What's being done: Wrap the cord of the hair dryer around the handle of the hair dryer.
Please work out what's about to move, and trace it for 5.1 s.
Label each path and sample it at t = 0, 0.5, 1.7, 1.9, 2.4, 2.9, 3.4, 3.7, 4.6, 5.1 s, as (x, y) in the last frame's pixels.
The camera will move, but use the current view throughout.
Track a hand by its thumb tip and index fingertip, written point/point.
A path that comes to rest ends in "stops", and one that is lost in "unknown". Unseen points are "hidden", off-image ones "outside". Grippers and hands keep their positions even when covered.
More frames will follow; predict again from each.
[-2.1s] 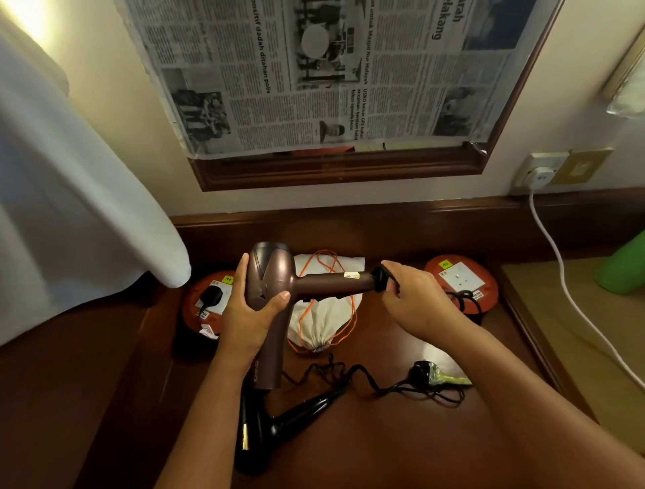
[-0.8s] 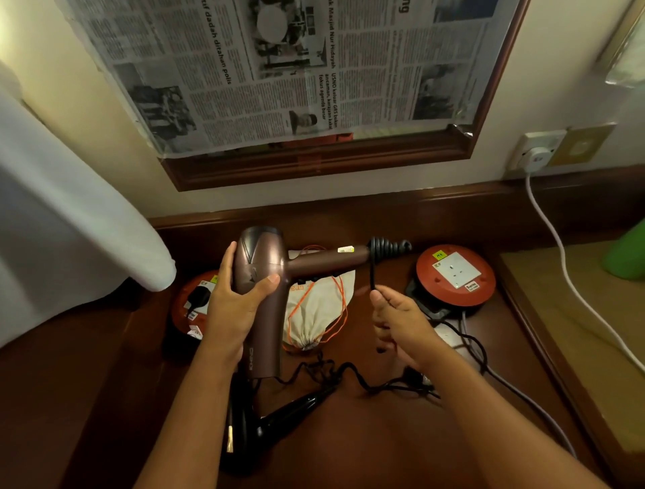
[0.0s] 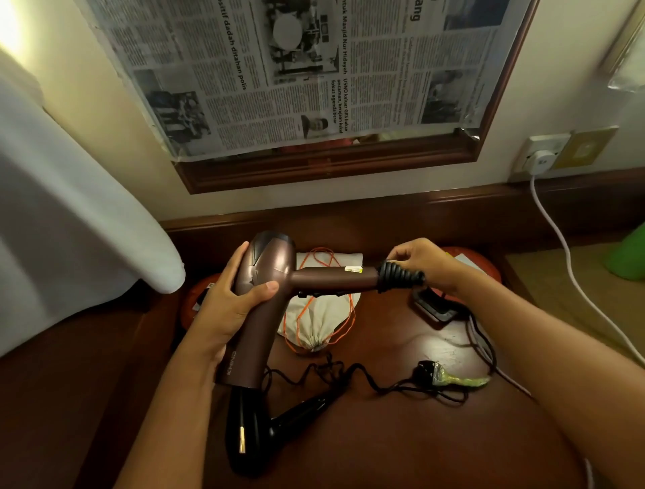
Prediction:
bronze hair dryer: (276, 285) (277, 289) (263, 286) (266, 283) (279, 276) (280, 277) (293, 284) (294, 282) (289, 277) (281, 282)
left hand: (275, 282)/(245, 237) (283, 290)/(246, 242) (270, 286)/(221, 249) (269, 283)/(221, 248) (283, 276)/(237, 239) (285, 277)/(244, 233) (299, 287)/(261, 234) (309, 287)/(259, 233) (301, 278)/(247, 235) (288, 281)/(234, 244)
right hand: (388, 274)/(386, 274) (383, 245)/(379, 245) (375, 288)/(373, 314) (374, 283)/(370, 309) (379, 269)/(379, 297) (408, 266)/(395, 268) (386, 247)/(390, 248) (390, 241)/(391, 245) (395, 277)/(382, 266) (384, 284)/(384, 315)

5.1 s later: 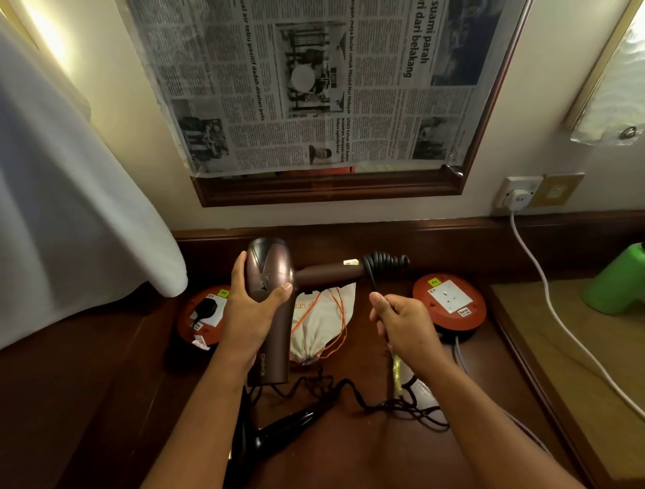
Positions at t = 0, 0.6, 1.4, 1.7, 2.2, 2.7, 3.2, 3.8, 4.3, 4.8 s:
bronze hair dryer: (282, 284) (279, 288) (268, 282) (273, 284) (279, 288) (290, 278) (285, 274) (289, 267) stops
left hand: (288, 284)/(243, 249) (285, 288)/(243, 252) (268, 279)/(235, 239) (274, 282)/(242, 237) (285, 289)/(251, 238) (296, 278)/(257, 236) (292, 276)/(248, 237) (296, 266)/(249, 232) (293, 266)/(249, 232) (297, 267)/(256, 229)
right hand: (373, 291)/(372, 320) (372, 301)/(367, 325) (376, 276)/(379, 284) (384, 273)/(375, 270) (375, 258)/(381, 255) (378, 257)/(378, 261) (385, 279)/(373, 284) (383, 282)/(384, 311) (383, 295)/(379, 318) (390, 299)/(386, 321)

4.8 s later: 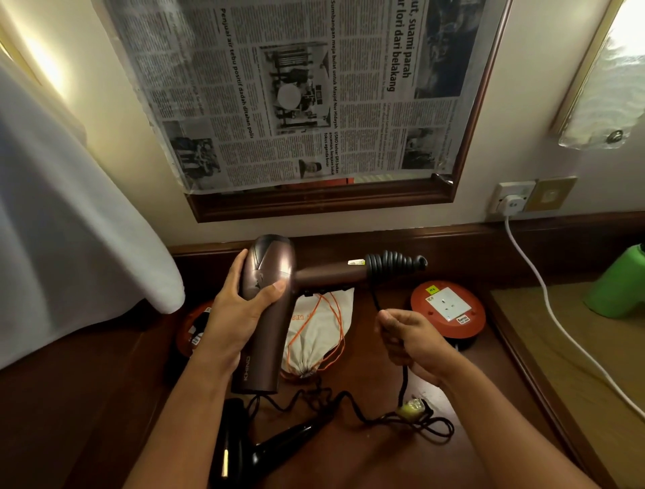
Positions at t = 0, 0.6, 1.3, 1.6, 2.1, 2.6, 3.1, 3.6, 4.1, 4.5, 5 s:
bronze hair dryer: (279, 284) (278, 294) (284, 297) (286, 290) (285, 283) (283, 278) (283, 286) (275, 293) (287, 309) (302, 320) (320, 326)
left hand: (284, 281)/(244, 245) (279, 289)/(246, 251) (292, 296)/(257, 248) (295, 289)/(256, 244) (292, 283)/(246, 244) (288, 279)/(242, 244) (286, 283)/(245, 248) (276, 289)/(246, 249) (295, 307)/(267, 254) (312, 314)/(278, 269) (328, 320)/(289, 286)
right hand: (380, 311)/(376, 333) (384, 298)/(382, 307) (373, 260)/(377, 259) (373, 264)/(376, 269) (376, 287)/(371, 294) (373, 314)/(362, 332) (376, 323)/(369, 339) (372, 306)/(375, 323) (371, 295)/(382, 294) (378, 303)/(378, 310) (385, 326)/(386, 313)

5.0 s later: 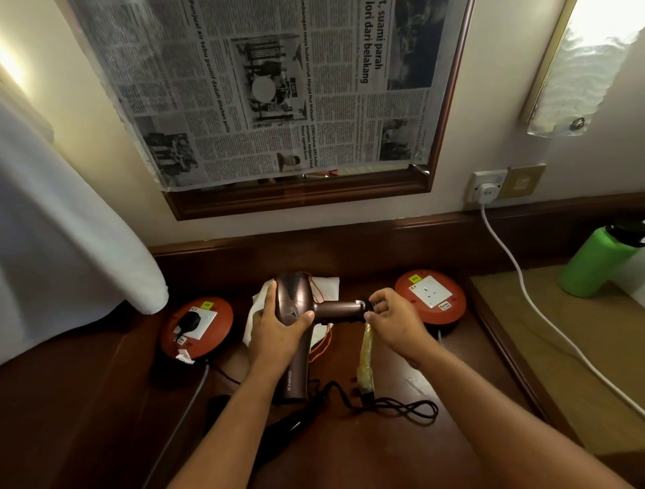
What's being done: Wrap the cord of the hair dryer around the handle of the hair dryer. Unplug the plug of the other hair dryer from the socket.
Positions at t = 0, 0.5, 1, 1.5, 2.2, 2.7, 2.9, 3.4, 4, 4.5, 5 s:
bronze hair dryer: (303, 317) (317, 327) (344, 342) (353, 338) (349, 337) stops
left hand: (311, 311)/(271, 279) (325, 317)/(289, 292) (351, 333)/(324, 311) (358, 327)/(335, 308) (356, 328)/(334, 307) (354, 333)/(335, 307) (351, 339)/(334, 311) (347, 346)/(334, 318) (316, 354)/(310, 337) (268, 362)/(264, 347) (197, 333)/(196, 319)
right hand: (367, 314)/(368, 300) (377, 324)/(392, 288) (395, 344)/(401, 316) (397, 339)/(404, 319) (390, 340)/(402, 326) (387, 342)/(398, 327) (390, 344)/(399, 324) (399, 340)/(404, 323) (360, 349)/(360, 332) (302, 347)/(309, 332) (228, 322)/(236, 309)

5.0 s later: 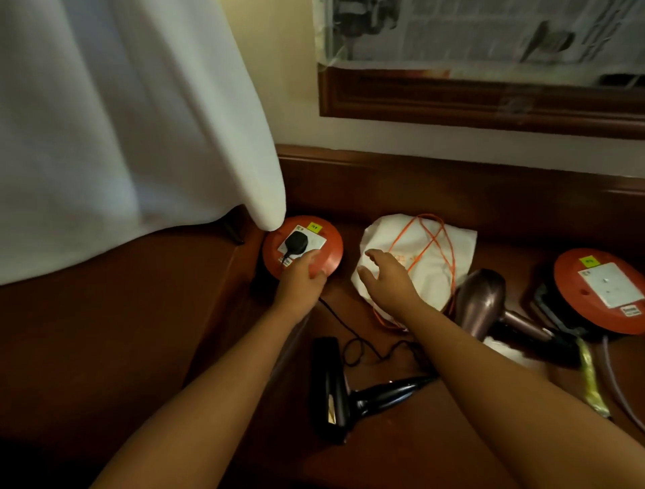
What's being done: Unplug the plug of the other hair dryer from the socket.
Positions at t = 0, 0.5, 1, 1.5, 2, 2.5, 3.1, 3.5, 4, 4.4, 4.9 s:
black plug with white cord tag: (296, 243) (298, 242) (300, 244) (301, 245) (305, 254) stops
left hand: (323, 270)/(319, 251) (299, 248)/(295, 228) (299, 249)/(294, 233) (298, 251)/(293, 235) (304, 260)/(297, 246) (304, 259)/(298, 246) (305, 260)/(300, 248) (304, 259)/(298, 245) (288, 264)/(289, 231) (287, 271)/(293, 242) (288, 271)/(293, 243)
right hand: (360, 266)/(367, 249) (320, 257)/(322, 241) (311, 259)/(314, 243) (310, 257)/(315, 244) (318, 265)/(319, 251) (320, 264)/(320, 252) (320, 264)/(321, 253) (324, 264)/(321, 249) (305, 264)/(311, 235) (296, 266)/(302, 238) (299, 263)/(302, 238)

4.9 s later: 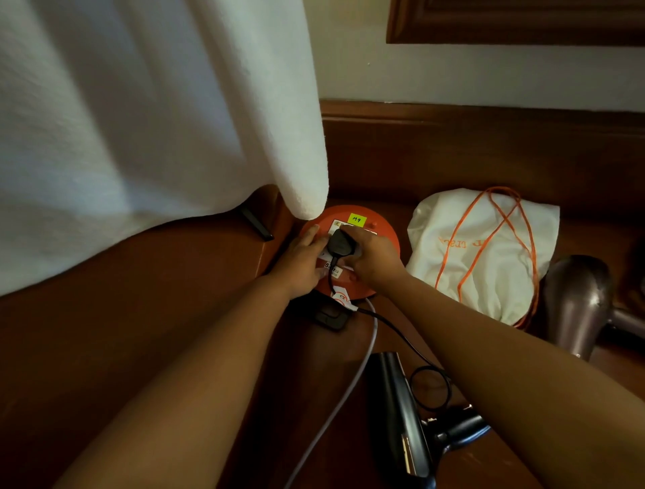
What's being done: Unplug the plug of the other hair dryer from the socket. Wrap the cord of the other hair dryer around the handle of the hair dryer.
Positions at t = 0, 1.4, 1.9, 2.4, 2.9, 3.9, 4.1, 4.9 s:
black hair dryer: (412, 434) (412, 434) (412, 434) (403, 425) (395, 418) (339, 414) (355, 394) (544, 304)
black plug with white cord tag: (341, 244) (353, 223) (478, 264) (638, 403) outside outside outside outside
left hand: (326, 268)/(329, 231) (326, 267)/(327, 229) (349, 286)/(344, 254) (487, 461)/(471, 418) (459, 455)/(482, 399) (442, 470)/(441, 404) (468, 441)/(480, 367) outside
right hand: (343, 258)/(343, 225) (354, 238)/(358, 208) (457, 271)/(473, 249) (604, 390)/(634, 415) outside outside outside outside

